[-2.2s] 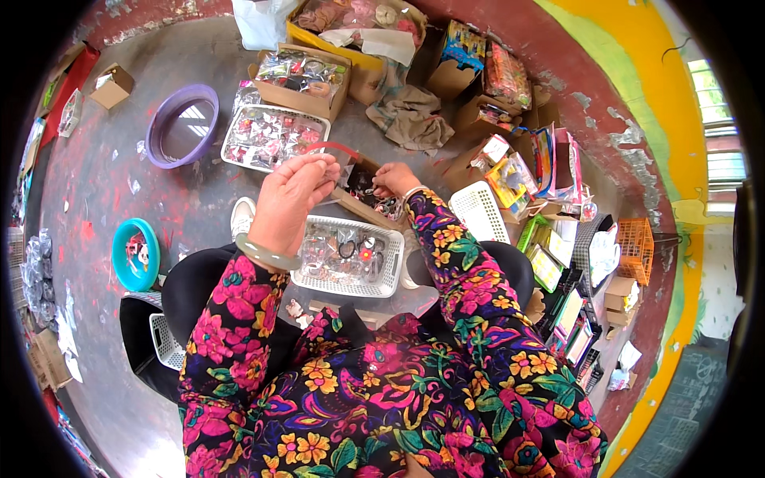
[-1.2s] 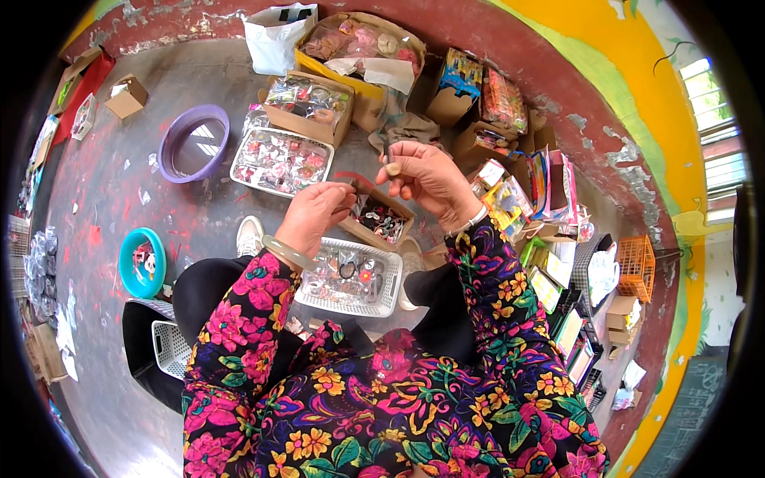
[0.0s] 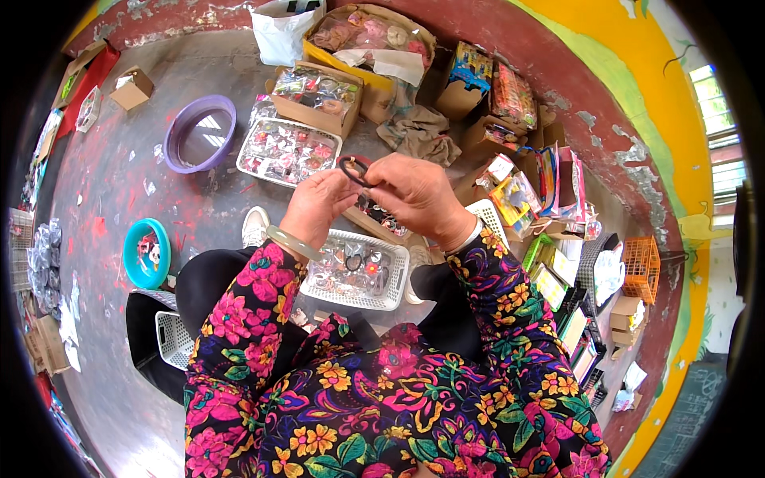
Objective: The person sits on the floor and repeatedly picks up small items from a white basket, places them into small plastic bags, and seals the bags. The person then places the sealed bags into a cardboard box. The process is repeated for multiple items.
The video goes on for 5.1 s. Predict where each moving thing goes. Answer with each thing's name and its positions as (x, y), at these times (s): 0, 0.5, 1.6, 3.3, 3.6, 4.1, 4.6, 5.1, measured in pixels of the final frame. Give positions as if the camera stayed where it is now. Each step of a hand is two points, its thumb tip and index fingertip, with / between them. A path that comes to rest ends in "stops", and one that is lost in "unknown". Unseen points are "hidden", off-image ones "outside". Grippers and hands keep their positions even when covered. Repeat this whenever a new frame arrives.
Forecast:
black hair tie with bead: (355, 171) (366, 168) (372, 185) (374, 209) (376, 212) (353, 193) (363, 190) (363, 191)
small clear plastic bag: (359, 183) (363, 187) (370, 196) (372, 208) (375, 210) (353, 185) (360, 179) (363, 179)
thin red adhesive backing strip: (360, 164) hidden (365, 168) hidden hidden (349, 148) (354, 141) (359, 143)
left hand: (341, 173)/(354, 173) (351, 178)/(362, 175) (364, 188)/(372, 183) (373, 190)/(379, 186) (376, 192)/(380, 188) (343, 166)/(350, 163) (340, 161)/(356, 161) (341, 160)/(357, 160)
right hand: (375, 190)/(373, 180) (386, 174)/(386, 170) (390, 172)/(387, 167) (372, 178)/(379, 180) (372, 175)/(379, 180) (372, 166)/(379, 162) (376, 163)/(379, 168) (381, 157)/(376, 163)

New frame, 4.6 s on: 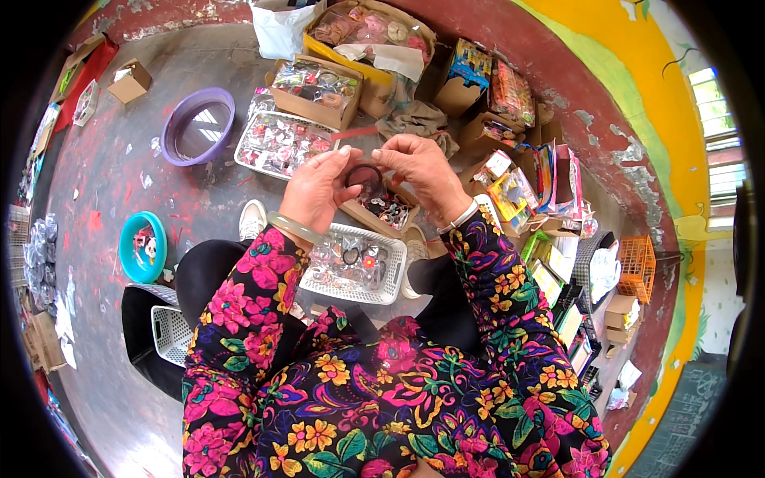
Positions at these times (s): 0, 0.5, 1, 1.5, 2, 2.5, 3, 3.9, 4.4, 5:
black hair tie with bead: (363, 182) (364, 182) (369, 186) (360, 186) (352, 197) hidden hidden hidden hidden hidden
small clear plastic bag: (361, 170) (364, 170) (368, 175) (362, 175) (353, 187) (363, 200) stops
thin red adhesive backing strip: (355, 133) (360, 134) (363, 139) (358, 145) (355, 150) hidden hidden hidden hidden hidden
left hand: (341, 152)/(357, 153) (343, 151)/(357, 151) (349, 157)/(359, 160) (348, 154)/(361, 153) (348, 160)/(359, 158) (367, 185)/(373, 189) (371, 191)/(382, 196) (366, 195)/(380, 192) (367, 187)/(381, 179) (367, 187)/(380, 181)
right hand: (377, 154)/(380, 160) (382, 148)/(377, 155) (384, 150)/(380, 153) (375, 152)/(368, 159) (395, 139)/(392, 135) (370, 190)/(366, 180) (375, 188)/(382, 185) (374, 184)/(376, 180) (370, 179)/(373, 168) (368, 182)/(370, 173)

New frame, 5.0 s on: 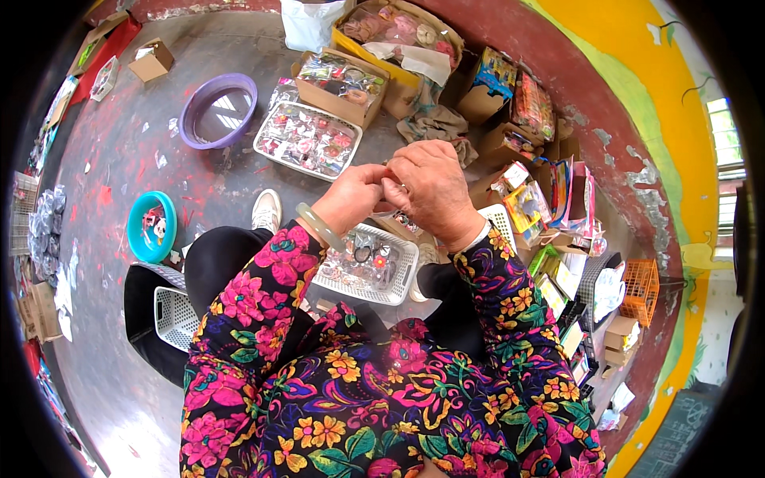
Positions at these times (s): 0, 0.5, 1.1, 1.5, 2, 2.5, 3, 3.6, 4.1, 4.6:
black hair tie with bead: hidden hidden hidden hidden hidden (391, 193) (386, 200) (381, 207) (393, 211) (383, 208)
thin red adhesive backing strip: hidden hidden hidden hidden hidden (408, 159) (510, 191) (500, 331) (484, 333) (482, 326)
left hand: (391, 186)/(404, 181) (389, 189)/(402, 182) (392, 181)/(402, 182) (392, 179)/(400, 178) (392, 174)/(400, 171) (389, 162)/(403, 159) (388, 164)/(402, 161) (380, 173)/(391, 173) (392, 178)/(402, 177) (381, 173)/(392, 173)
right hand: (394, 181)/(397, 171) (393, 181)/(395, 172) (396, 178)/(399, 175) (395, 175)/(397, 172) (397, 174)/(402, 169) (426, 149)/(423, 146) (522, 188)/(519, 187) (505, 330)/(505, 330) (488, 339)/(493, 332) (496, 333)/(491, 322)

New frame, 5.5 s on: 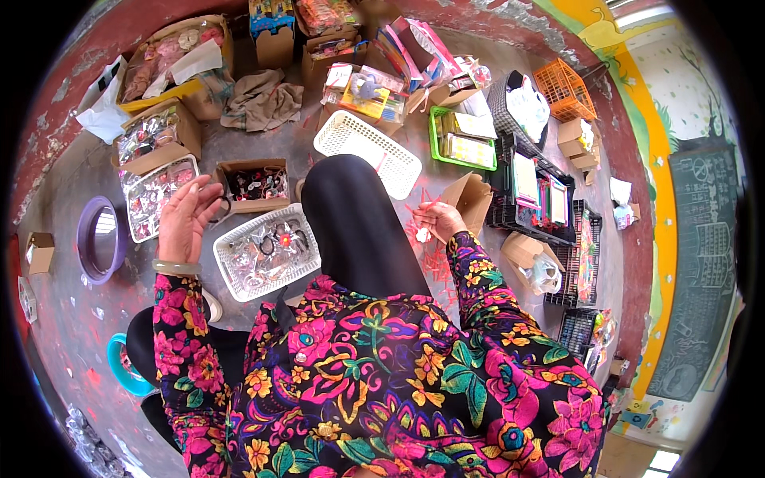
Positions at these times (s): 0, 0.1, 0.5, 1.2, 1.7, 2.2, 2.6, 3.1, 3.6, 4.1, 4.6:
black hair tie with bead: (218, 209) (218, 208) (221, 209) (220, 207) (214, 201) (206, 194) (206, 193) (209, 197) stops
small clear plastic bag: (217, 206) (217, 206) (220, 206) (219, 205) (204, 190) (203, 186) (202, 187) (204, 191) stops
thin red adhesive backing strip: (412, 212) (411, 211) (420, 227) hidden hidden hidden hidden hidden hidden hidden hidden
right hand: (428, 206)/(423, 205) (429, 207)/(423, 208) (423, 231)/(425, 239) (437, 187)/(419, 204) (217, 161)/(216, 146) (201, 158)/(200, 162) (200, 158)/(199, 158) (202, 159)/(197, 158) (205, 160)/(195, 162) (208, 161)/(199, 166) (209, 163)/(200, 171)

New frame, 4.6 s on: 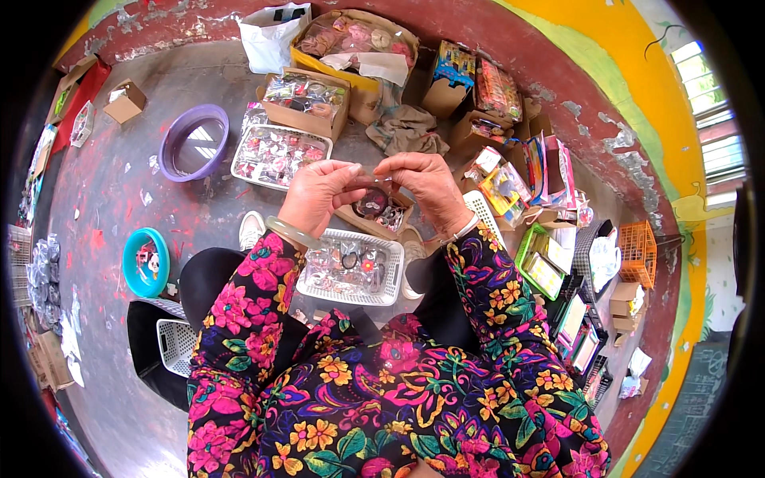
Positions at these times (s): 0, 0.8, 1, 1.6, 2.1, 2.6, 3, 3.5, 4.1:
black hair tie with bead: (371, 202) (368, 198) (366, 196) (365, 201) (367, 203) (368, 200) (370, 201) (364, 184) (375, 163)
small clear plastic bag: (371, 195) (368, 192) (366, 190) (366, 195) (367, 197) (368, 194) (370, 194) (364, 181) (374, 164)
left hand: (350, 167)/(358, 169) (354, 162)/(362, 168) (353, 160)/(361, 165) (363, 174)/(368, 174) (359, 171)/(367, 171) (358, 169)/(364, 171) (356, 167)/(361, 173) (338, 158)/(350, 161) (339, 157)/(351, 153)
right hand: (393, 175)/(380, 175) (382, 166)/(376, 169) (384, 167)/(381, 169) (382, 168)/(376, 171) (386, 161)/(380, 170) (382, 167)/(380, 172) (386, 164)/(382, 171) (388, 158)/(380, 167) (399, 155)/(396, 158)

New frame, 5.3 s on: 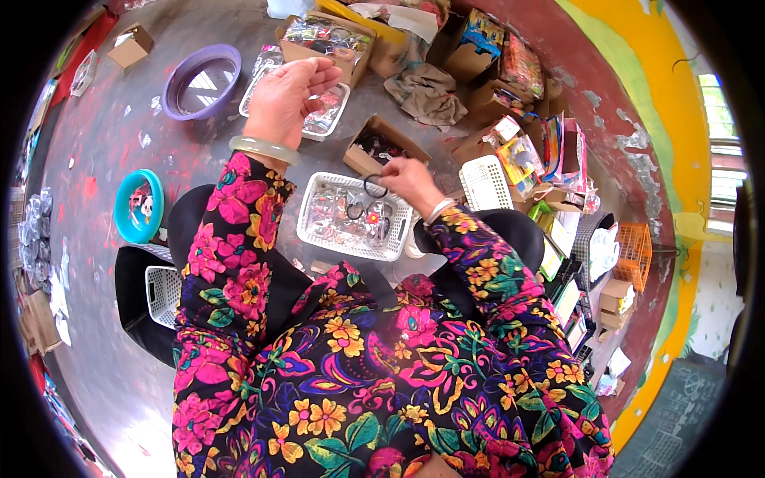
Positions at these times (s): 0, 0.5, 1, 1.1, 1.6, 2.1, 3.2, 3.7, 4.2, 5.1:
black hair tie with bead: (375, 186) (337, 193) (337, 193) (337, 193) (337, 193) (337, 193) (337, 193) (337, 193) (337, 193) hidden
small clear plastic bag: (374, 188) (337, 195) (337, 195) (337, 195) (337, 195) (337, 195) (337, 195) (337, 195) (337, 195) hidden
stack of clear plastic bags with red strips: hidden hidden hidden hidden (482, 207) (478, 202) (335, 86) (350, 84) (344, 83) (367, 85)
left hand: (312, 62)/(329, 64) (328, 69)/(346, 76) (334, 73)/(344, 84) (333, 75)/(342, 87) (348, 88)/(357, 102) (356, 94)/(361, 108) (331, 68)/(353, 61) (361, 70)/(376, 64) (351, 68)/(364, 60) (379, 84)/(389, 71)
right hand: (384, 178)/(387, 173) (375, 203)/(376, 205) (527, 119)/(520, 118) (533, 150)/(530, 150) (486, 207)/(489, 205) (479, 211)/(490, 209) (379, 105)/(377, 125) (376, 108)/(370, 132) stops

